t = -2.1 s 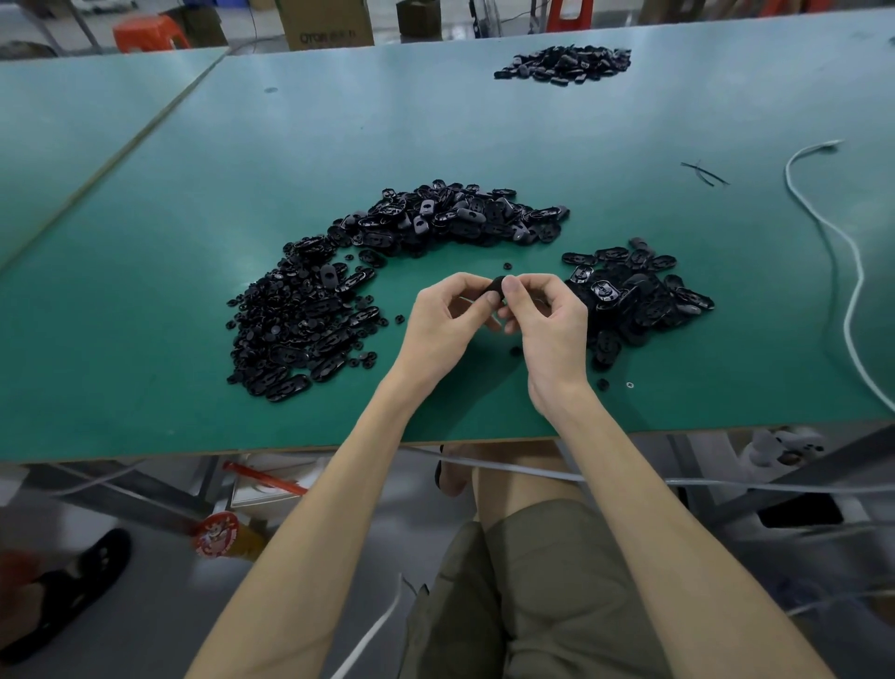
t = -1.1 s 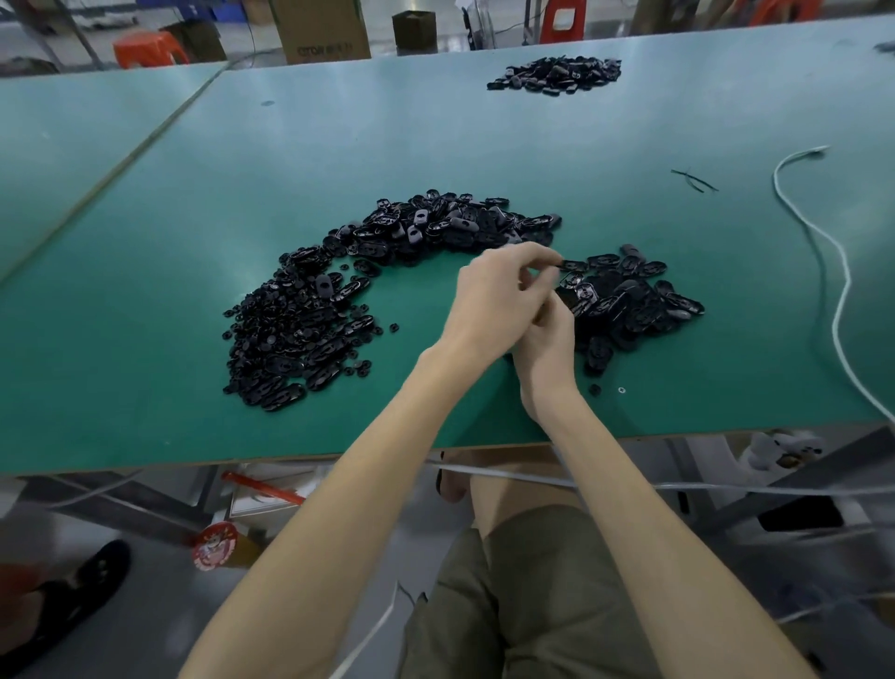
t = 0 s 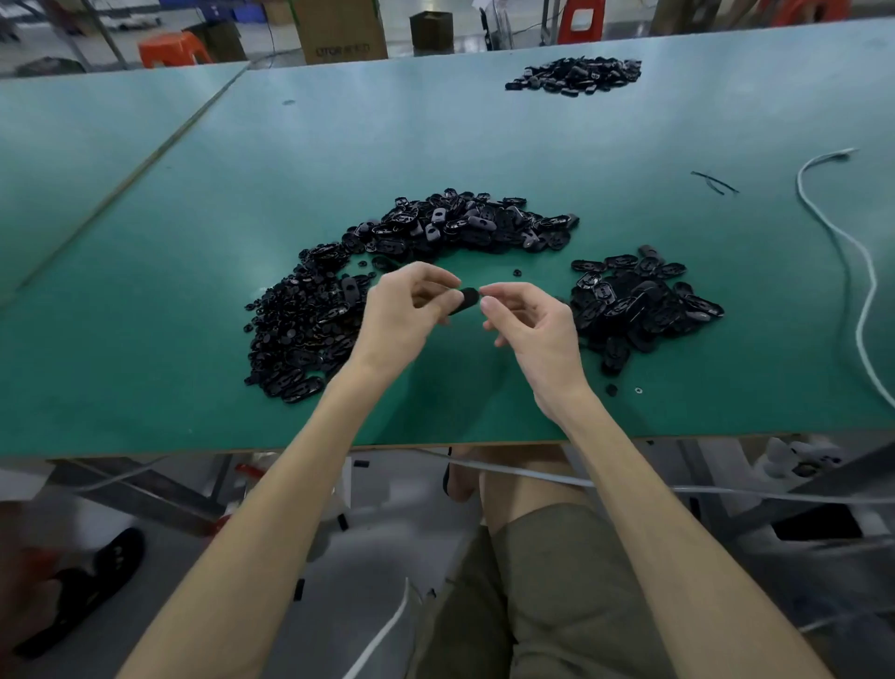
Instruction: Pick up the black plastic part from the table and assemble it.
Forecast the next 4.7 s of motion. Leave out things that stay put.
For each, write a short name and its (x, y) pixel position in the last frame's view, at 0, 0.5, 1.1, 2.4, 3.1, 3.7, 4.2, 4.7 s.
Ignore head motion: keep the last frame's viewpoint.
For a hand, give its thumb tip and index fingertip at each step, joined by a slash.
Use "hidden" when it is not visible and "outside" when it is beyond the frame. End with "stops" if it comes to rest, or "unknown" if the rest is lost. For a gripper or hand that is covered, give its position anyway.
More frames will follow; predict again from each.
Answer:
black oval plastic part: (466, 297) (485, 292) (486, 292) (493, 302) (501, 314) (499, 316) (499, 311) (491, 297)
left hand: (452, 299)/(456, 289) (394, 318)/(385, 315) (404, 284)/(408, 291) (467, 299)/(474, 309) (481, 312)/(486, 319) (484, 308)/(485, 317) (495, 310)/(484, 309) (486, 311)/(479, 294)
right hand: (487, 303)/(484, 297) (500, 298)/(501, 298) (503, 297)/(503, 297) (504, 289)/(508, 300) (505, 298)/(510, 299) (504, 302)/(503, 294) (509, 300)/(517, 291) (499, 298)/(500, 292)

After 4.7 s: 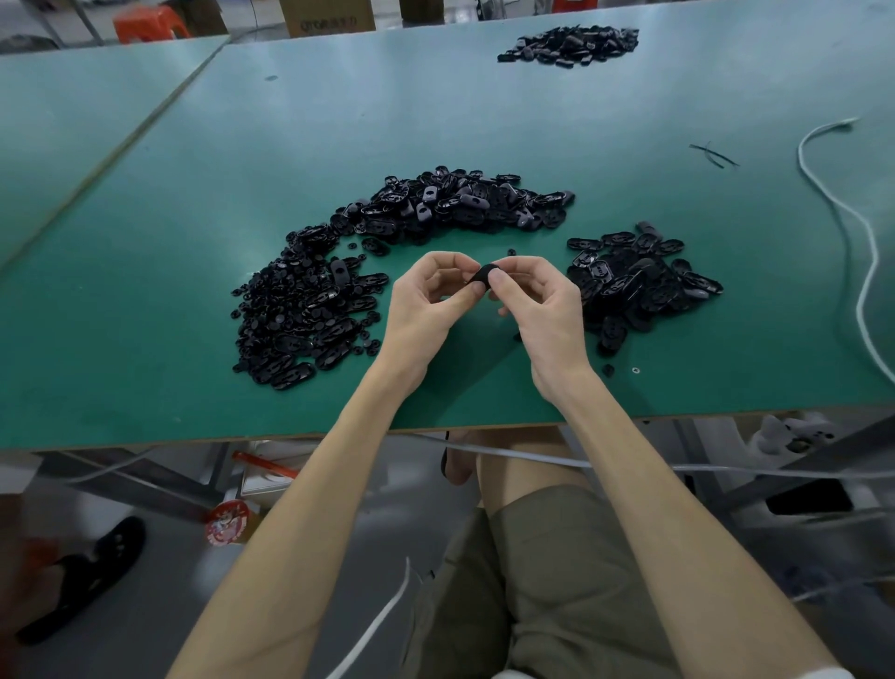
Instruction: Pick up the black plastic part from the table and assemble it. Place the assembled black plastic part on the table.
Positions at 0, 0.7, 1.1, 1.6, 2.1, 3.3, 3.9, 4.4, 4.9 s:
left hand: (481, 292)/(474, 275) (481, 294)/(479, 280) (474, 299)/(474, 284) (478, 297)/(477, 281) (482, 294)/(481, 279) (419, 268)/(421, 259) (388, 299)/(382, 298) (361, 293)/(352, 282) (366, 294)/(360, 292)
right hand: (494, 278)/(495, 272) (492, 271)/(495, 282) (486, 278)/(489, 287) (489, 277)/(492, 286) (494, 271)/(497, 285) (530, 260)/(497, 275) stops

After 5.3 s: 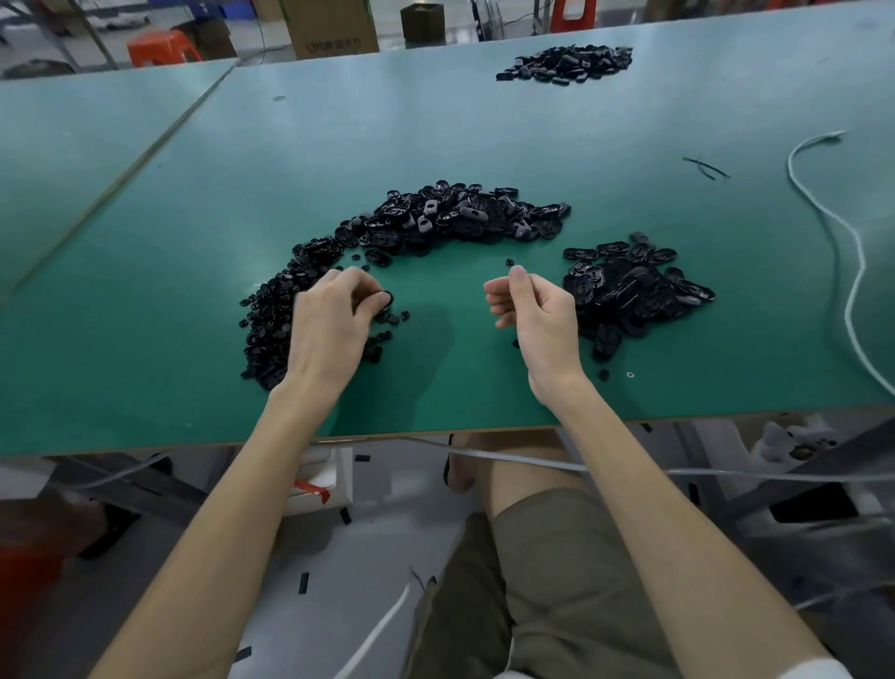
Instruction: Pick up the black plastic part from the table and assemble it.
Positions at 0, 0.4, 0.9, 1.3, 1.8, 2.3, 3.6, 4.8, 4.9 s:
black oval plastic part: (382, 300) (464, 303) (454, 302) (464, 291) (465, 290) (471, 290) (485, 288) (478, 291) (478, 290)
left hand: (384, 297)/(380, 296) (464, 303)/(448, 303) (422, 284)/(430, 302) (395, 308)/(386, 310) (396, 306)/(389, 312) (440, 289)/(442, 289) (473, 298)/(472, 291) (467, 299)/(463, 281) (466, 296)/(462, 279)
right hand: (514, 273)/(489, 293) (469, 318)/(464, 295) (464, 303)/(470, 309) (480, 292)/(476, 302) (481, 292)/(479, 300) (487, 287)/(484, 298) (489, 292)/(495, 295) stops

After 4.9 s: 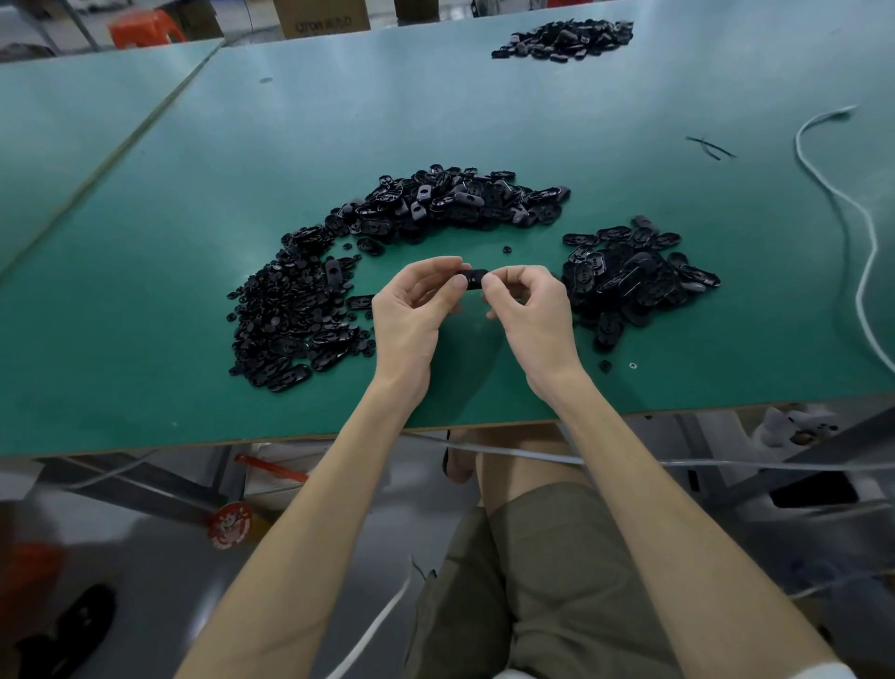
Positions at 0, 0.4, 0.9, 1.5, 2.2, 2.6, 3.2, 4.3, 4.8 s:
left hand: (461, 286)/(457, 268) (459, 287)/(458, 272) (460, 285)/(461, 271) (460, 291)/(458, 274) (466, 295)/(462, 279) (474, 296)/(467, 287) (477, 294)/(470, 285) (468, 279)/(467, 264) (589, 248)/(597, 231)
right hand: (489, 276)/(488, 284) (478, 284)/(478, 289) (485, 282)/(484, 288) (480, 282)/(496, 273) (481, 282)/(490, 269) (481, 285)/(486, 273) (481, 287)/(488, 273) (493, 281)/(489, 270) (506, 301)/(507, 285)

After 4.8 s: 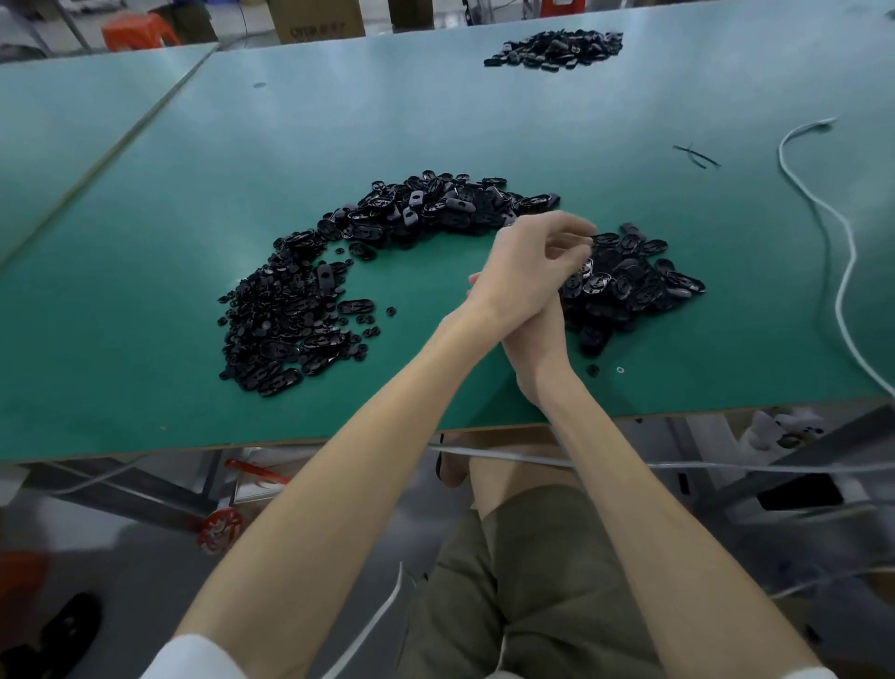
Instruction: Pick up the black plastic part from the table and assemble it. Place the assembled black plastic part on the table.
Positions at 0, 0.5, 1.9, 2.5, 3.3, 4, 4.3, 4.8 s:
black oval plastic part: (357, 307) (358, 304) (473, 277) (475, 272) (467, 274) (462, 277) stops
left hand: (576, 254)/(584, 237) (357, 309)/(353, 296) (401, 301)/(389, 301) (462, 288)/(451, 286) (456, 283)/(448, 283) stops
right hand: (496, 306)/(496, 291) (485, 295)/(475, 286) (487, 288)/(486, 274) (483, 284)/(488, 275) (470, 288)/(480, 279) (458, 295)/(472, 287) stops

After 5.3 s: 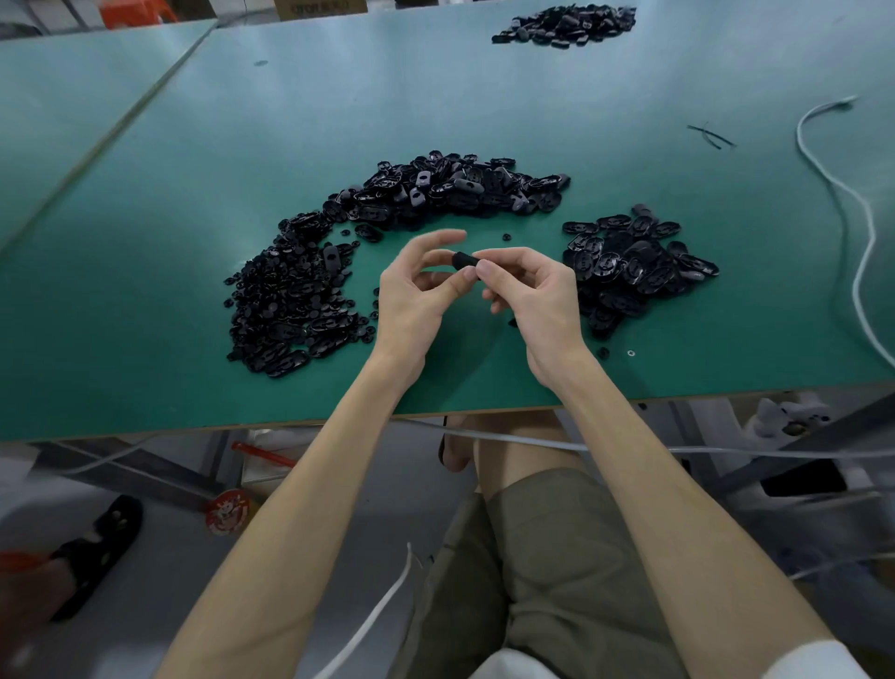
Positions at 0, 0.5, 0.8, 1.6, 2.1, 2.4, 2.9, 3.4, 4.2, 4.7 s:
black oval plastic part: (466, 262) (463, 264) (453, 262) (474, 273) (472, 280) (471, 284) (471, 252) hidden hidden hidden
left hand: (478, 274)/(463, 245) (475, 280)/(463, 258) (464, 277)/(457, 252) (479, 286)/(471, 272) (475, 289)/(470, 278) (474, 291)/(471, 279) (468, 264)/(462, 251) (594, 225)/(606, 220) (426, 209)/(448, 203) (529, 296)/(517, 301)
right hand: (482, 271)/(479, 263) (483, 270)/(479, 264) (474, 273)/(471, 264) (487, 261)/(489, 260) (482, 266)/(486, 266) (481, 269)/(483, 269) (502, 266)/(490, 254) (506, 278)/(489, 270) (585, 186)/(540, 190) (561, 213)/(522, 217)

